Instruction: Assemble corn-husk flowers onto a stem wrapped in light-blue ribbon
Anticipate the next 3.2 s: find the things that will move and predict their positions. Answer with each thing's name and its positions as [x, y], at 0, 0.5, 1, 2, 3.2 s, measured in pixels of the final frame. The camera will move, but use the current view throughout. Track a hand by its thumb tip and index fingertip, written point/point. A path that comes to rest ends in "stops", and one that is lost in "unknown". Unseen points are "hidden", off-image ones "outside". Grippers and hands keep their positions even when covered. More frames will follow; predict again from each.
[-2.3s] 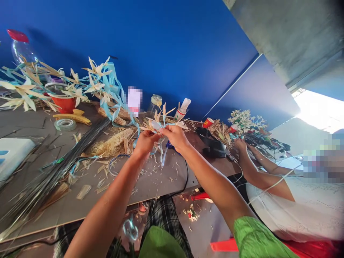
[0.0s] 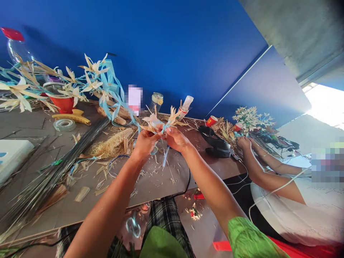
corn-husk flower stem with light-blue ribbon: [163, 128] [166, 128] [162, 129] [156, 128] [151, 129]
blue hot glue gun: [173, 146] [173, 146] [173, 146] [175, 141] [179, 139]
left hand: [167, 133]/[163, 133] [167, 135]/[163, 136] [165, 133]/[162, 132] [159, 131]/[154, 131] [152, 131]/[148, 133]

